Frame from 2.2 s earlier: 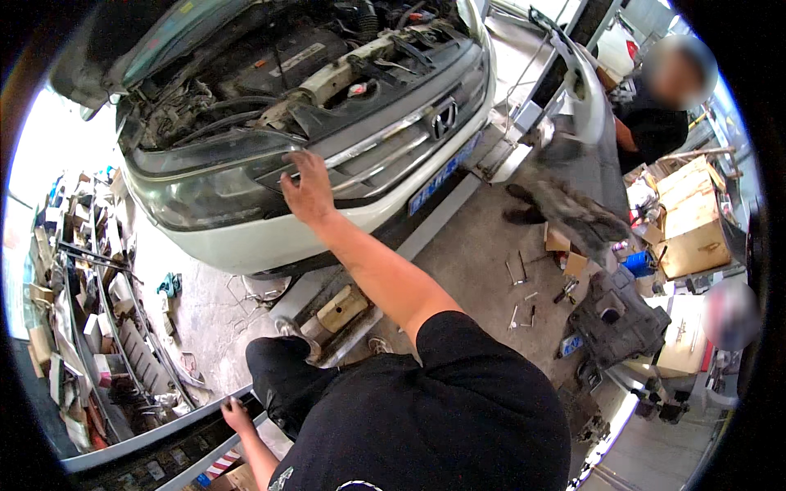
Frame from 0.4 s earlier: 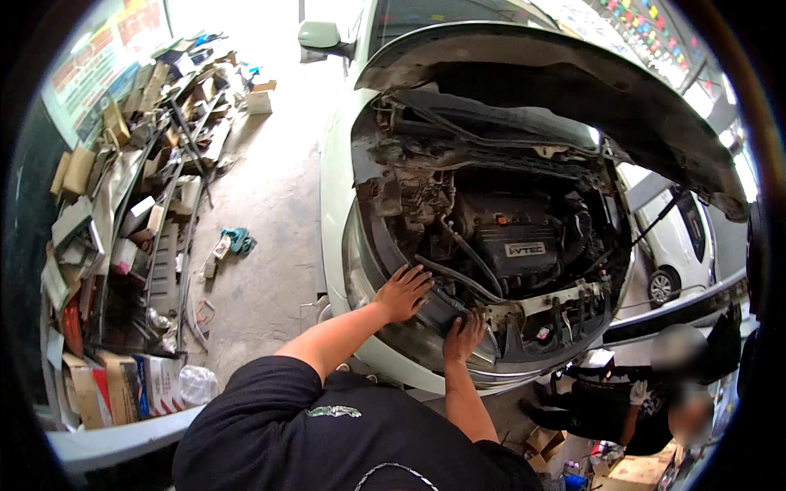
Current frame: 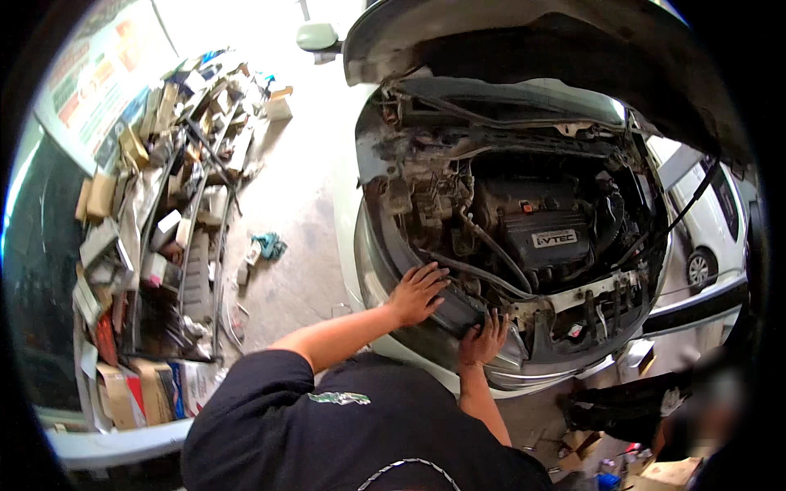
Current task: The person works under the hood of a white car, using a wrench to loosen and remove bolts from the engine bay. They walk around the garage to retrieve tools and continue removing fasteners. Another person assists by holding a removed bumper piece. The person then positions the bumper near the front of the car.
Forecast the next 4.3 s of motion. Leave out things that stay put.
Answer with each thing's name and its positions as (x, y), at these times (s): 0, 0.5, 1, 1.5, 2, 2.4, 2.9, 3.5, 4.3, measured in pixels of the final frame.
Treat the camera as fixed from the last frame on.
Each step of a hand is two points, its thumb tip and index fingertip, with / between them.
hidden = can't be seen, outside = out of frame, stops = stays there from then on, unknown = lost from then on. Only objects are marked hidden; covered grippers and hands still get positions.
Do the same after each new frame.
left hand: (439, 292)/(442, 269) (380, 175)/(388, 183) (397, 170)/(390, 187) (392, 173)/(393, 186) (386, 169)/(399, 170) (383, 185)/(380, 179) (420, 253)/(429, 240) (422, 253)/(422, 248) (414, 244)/(405, 244)
right hand: (483, 324)/(490, 314) (484, 329)/(490, 316) (486, 329)/(491, 316) (486, 329)/(490, 318) (479, 337)/(488, 324) (475, 332)/(485, 314) (474, 332)/(486, 315) (472, 322)/(486, 311) (481, 304)/(484, 308)

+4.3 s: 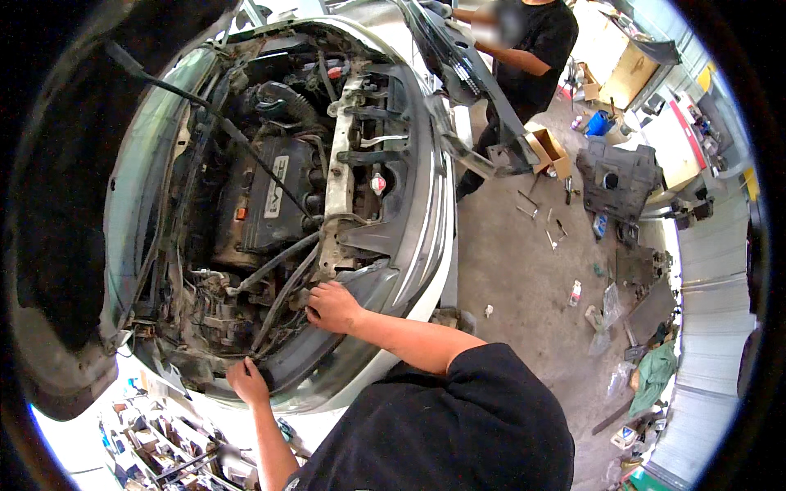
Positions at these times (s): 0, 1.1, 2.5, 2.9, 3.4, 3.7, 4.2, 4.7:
left hand: (246, 360)/(247, 366) (244, 360)/(243, 365) (250, 355)/(249, 358) (256, 354)/(254, 356) (256, 354)/(255, 358) (256, 358)/(253, 359) (259, 355)/(258, 356) (259, 353)/(256, 351)
right hand: (309, 311)/(316, 306) (308, 314)/(312, 308) (310, 305)/(315, 299) (317, 296)/(323, 289) (319, 298)/(324, 291) (322, 303)/(322, 296) (329, 298)/(327, 291) (334, 285)/(335, 277)

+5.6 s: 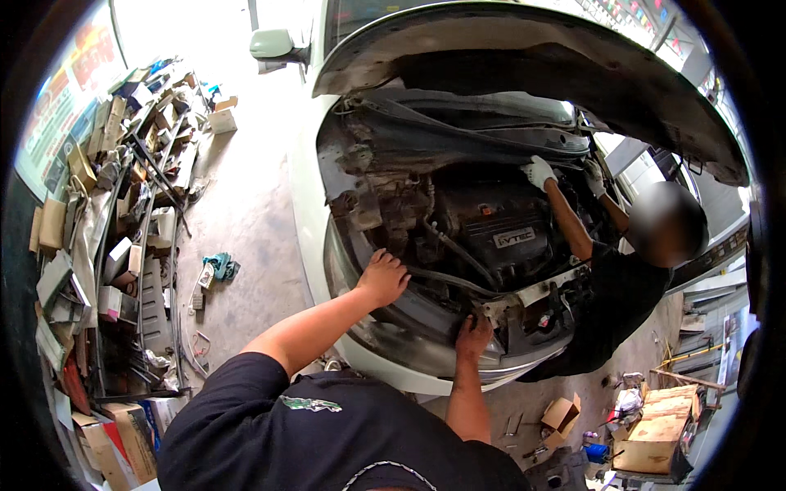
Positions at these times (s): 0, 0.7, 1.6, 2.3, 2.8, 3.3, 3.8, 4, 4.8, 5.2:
left hand: (407, 276)/(401, 272) (415, 285)/(401, 282) (402, 305)/(411, 288) (399, 296)/(402, 276) (400, 144)/(397, 136) (378, 129)/(381, 121) (381, 128)/(385, 118) (380, 129)/(385, 117) (406, 136)/(416, 122) (423, 139)/(428, 125)
right hand: (472, 317)/(478, 313) (475, 311)/(476, 317) (480, 322)/(482, 329) (472, 299)/(476, 304) (402, 223)/(404, 226) (388, 231)/(391, 234) (391, 230)/(394, 233) (389, 230)/(392, 235) stops

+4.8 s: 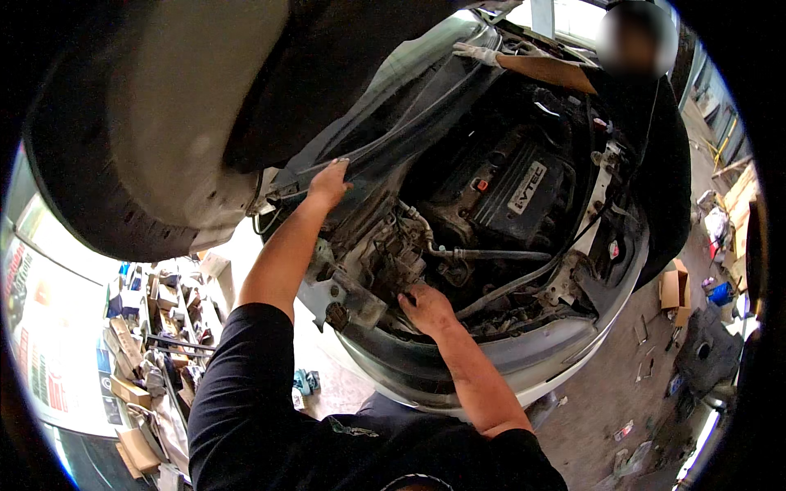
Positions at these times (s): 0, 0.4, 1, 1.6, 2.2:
left hand: (345, 183)/(342, 161) (362, 171)/(356, 154) (368, 163)/(363, 150) (328, 187)/(325, 170) (326, 196)/(317, 176)

